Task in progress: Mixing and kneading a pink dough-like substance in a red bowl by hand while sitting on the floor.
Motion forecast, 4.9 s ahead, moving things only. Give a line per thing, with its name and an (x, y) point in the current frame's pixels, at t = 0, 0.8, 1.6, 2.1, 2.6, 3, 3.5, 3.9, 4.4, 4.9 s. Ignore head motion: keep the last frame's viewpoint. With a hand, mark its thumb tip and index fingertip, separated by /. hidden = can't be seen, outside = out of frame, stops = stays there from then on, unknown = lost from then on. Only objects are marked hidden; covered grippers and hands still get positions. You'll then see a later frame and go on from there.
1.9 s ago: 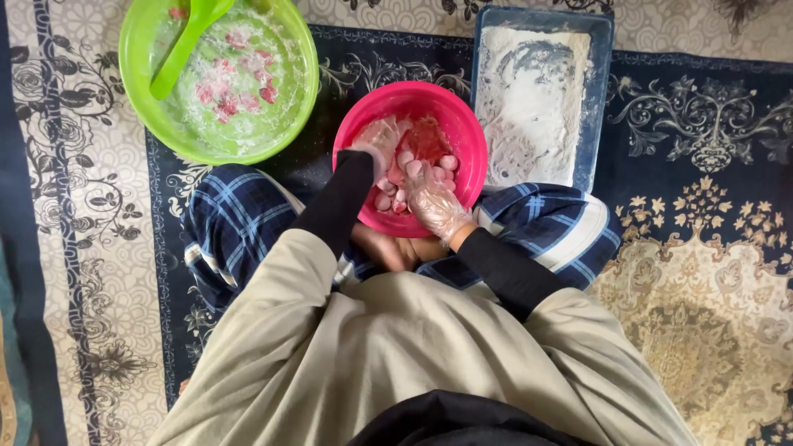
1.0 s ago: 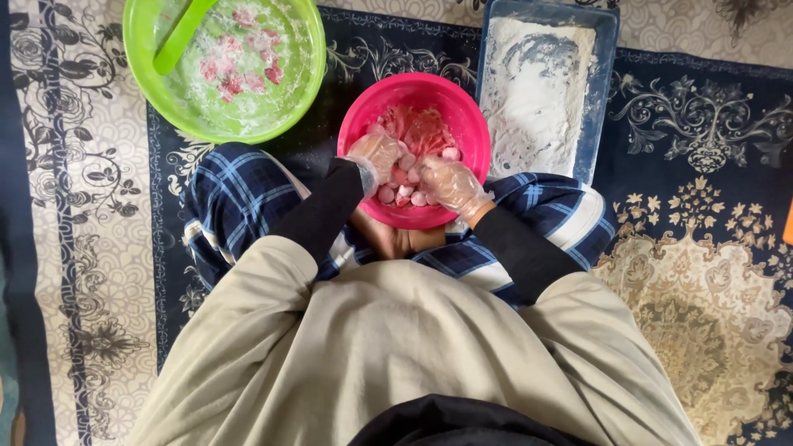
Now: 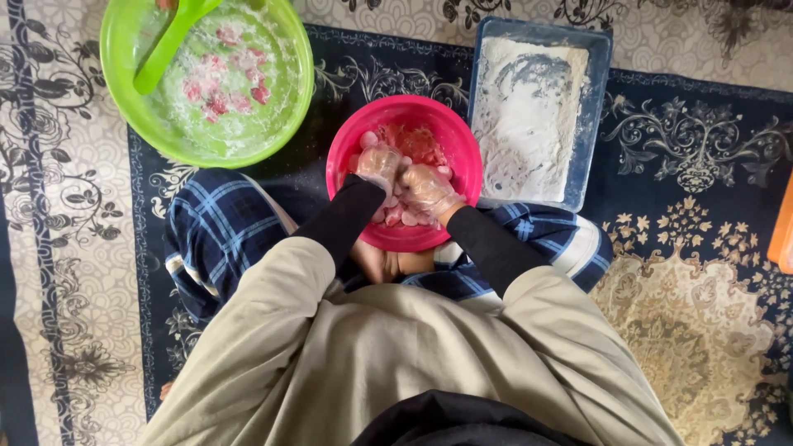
left hand: (395, 162)/(396, 169) (385, 147)/(390, 157) (382, 162)/(390, 137) (389, 146)/(385, 143) (388, 156)/(384, 156) (400, 148)/(395, 150) (395, 173)/(388, 167) (395, 192)/(378, 160) (405, 161)/(394, 175) (421, 143)/(399, 161)
right hand: (397, 200)/(403, 196) (408, 165)/(401, 159) (431, 174)/(431, 146) (427, 173)/(431, 161) (427, 171)/(430, 173) (421, 175)/(423, 171) (408, 206)/(399, 204) (410, 186)/(410, 188) (424, 203)/(422, 200) (418, 163)/(424, 153)

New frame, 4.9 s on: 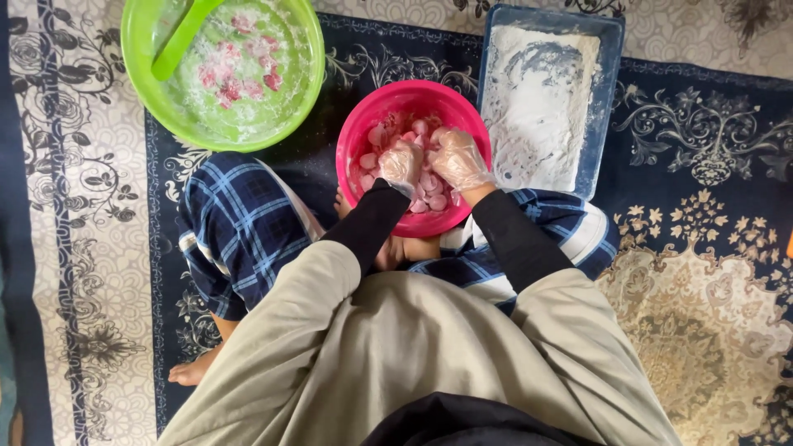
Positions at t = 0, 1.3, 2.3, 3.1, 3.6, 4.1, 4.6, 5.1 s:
pink dough mixture: (413, 165) (396, 161) (399, 165) (404, 161) (403, 159) (405, 156) (403, 158) (400, 165)
left hand: (427, 134)/(405, 151) (366, 121)/(353, 87) (367, 94)/(360, 117) (361, 122)/(363, 109) (369, 123)/(364, 108) (364, 120)/(364, 111) (361, 122)/(363, 114) (365, 98)/(364, 116)
right hand: (423, 153)/(429, 143) (407, 160)/(411, 138) (385, 174)/(398, 165) (412, 184)/(419, 147) (412, 199)/(407, 197) (411, 181)/(417, 193) (380, 153)/(393, 161) (395, 147)/(394, 156)

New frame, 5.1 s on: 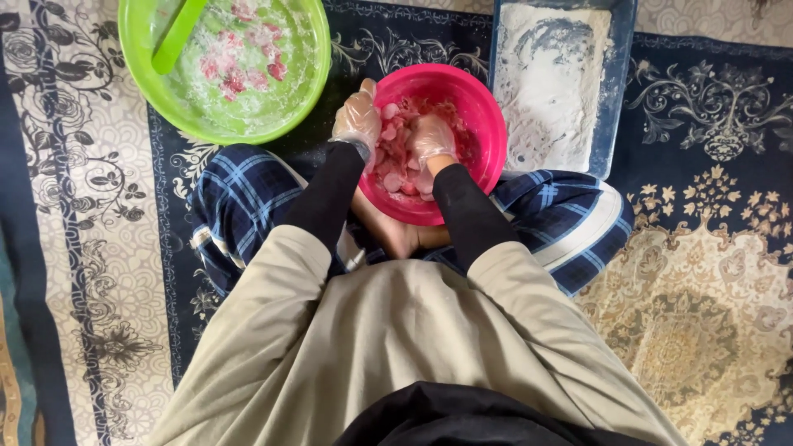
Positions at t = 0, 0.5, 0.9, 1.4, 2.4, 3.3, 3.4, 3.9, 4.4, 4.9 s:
left hand: (377, 82)/(374, 101) (369, 105)/(371, 97) (373, 103)/(370, 95) (370, 110)/(373, 101) (386, 96)/(376, 95) (364, 103)/(369, 97) (374, 99)/(370, 97) (380, 96)/(369, 98) (365, 94)/(370, 89) (362, 100)/(370, 85)
right hand: (406, 133)/(406, 142) (387, 178)/(392, 122) (362, 124)/(377, 134) (392, 141)/(380, 114) (407, 185)/(404, 158) (396, 125)/(398, 132) (392, 120)/(398, 109) (414, 102)/(410, 116) (415, 135)/(410, 128) (420, 176)/(395, 149)

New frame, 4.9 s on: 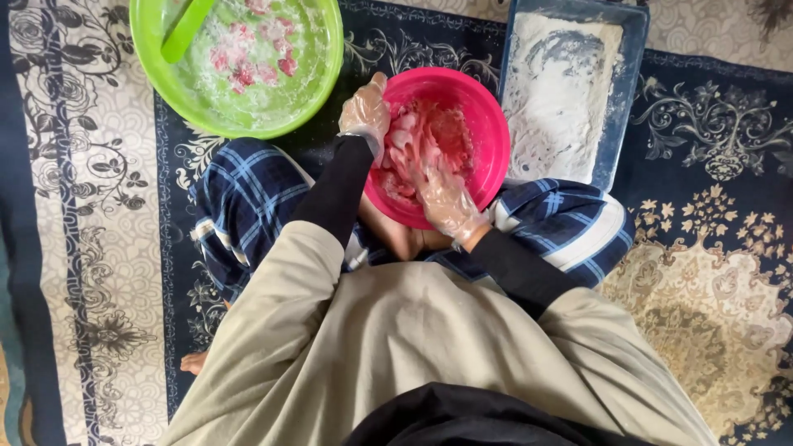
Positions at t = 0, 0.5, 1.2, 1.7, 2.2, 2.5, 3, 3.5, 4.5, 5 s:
pinkish-red plastic bowl: (434, 147) (435, 149) (436, 147) (435, 148) (435, 147) (434, 147) (435, 148) (432, 150) (420, 132) (417, 143)
pink dough mixture: (419, 149) (422, 150) (419, 149) (419, 151) (421, 153) (421, 152) (417, 157) (415, 156) (405, 140) (407, 139)
left hand: (373, 106)/(382, 92) (375, 106)/(384, 95) (378, 105)/(385, 94) (379, 105)/(383, 96) (378, 104)/(384, 98) (375, 104)/(383, 97) (376, 107)/(383, 97) (390, 109)/(384, 102) (373, 74)/(376, 62) (382, 82)/(396, 66)
right hand: (427, 185)/(404, 157) (428, 214)/(418, 205) (440, 185)/(452, 187) (438, 178)/(449, 186) (449, 198)/(445, 200) (445, 195)/(441, 195) (425, 189)/(405, 142) (386, 127)/(387, 111) (397, 156)/(384, 142) (388, 155)/(391, 126)

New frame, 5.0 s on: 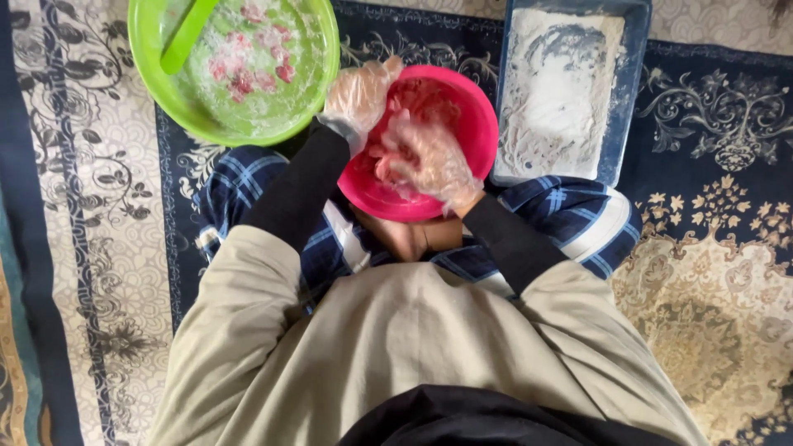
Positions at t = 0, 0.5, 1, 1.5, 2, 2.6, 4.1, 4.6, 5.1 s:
pinkish-red plastic bowl: (416, 144) (399, 157) (387, 158) (379, 144) (386, 136) (393, 131) (391, 161) stops
left hand: (378, 84)/(392, 67) (385, 86)/(396, 73) (361, 101)/(384, 67) (375, 78)/(372, 75) (360, 76)/(365, 68) (349, 82)/(363, 55) (399, 125)/(379, 119) (378, 120)/(374, 119) (379, 111)/(377, 112)
right hand: (385, 158)/(388, 129) (372, 119)/(363, 113) (361, 126)/(355, 119) (371, 166)/(373, 126) (418, 172)/(412, 165) (418, 150)/(422, 150) (407, 118)/(421, 105) (391, 142)/(394, 110) (402, 111)/(402, 106)

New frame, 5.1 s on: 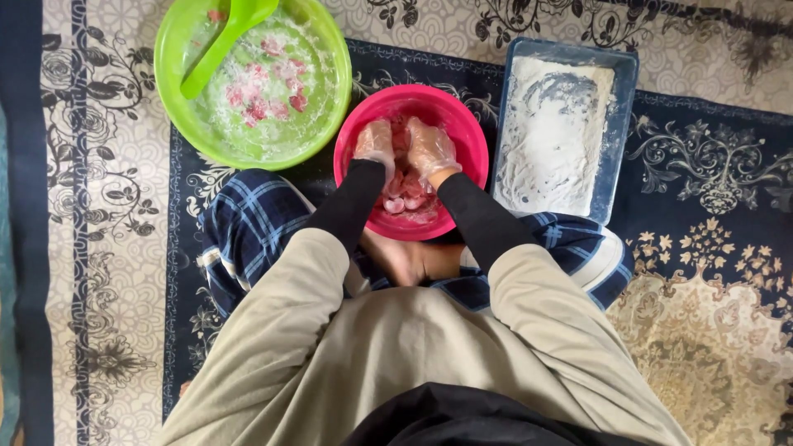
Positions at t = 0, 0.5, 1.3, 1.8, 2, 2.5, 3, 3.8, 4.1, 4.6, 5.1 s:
pink dough mixture: (405, 171) (403, 176) (403, 191) (404, 191) (402, 193) (403, 191) (401, 193) (406, 189) (408, 186) (408, 189) (402, 189)
left hand: (386, 140)/(384, 141) (378, 158)/(381, 146) (387, 203)/(399, 163) (385, 183)/(398, 168) (389, 170)/(392, 170) (399, 158)/(397, 167) (390, 179)/(387, 159) (388, 203)/(389, 193) (396, 210)/(393, 188) (398, 176)/(391, 174) (396, 157)/(389, 159)
right hand: (409, 142)/(409, 137) (404, 163)/(399, 155) (415, 194)/(415, 191) (396, 236)/(396, 217) (392, 231)/(390, 211) (402, 236)/(400, 187) (416, 197)/(408, 168) (419, 176)/(409, 176) (420, 175)/(408, 173) (396, 188)/(414, 178) (393, 187)/(408, 172)

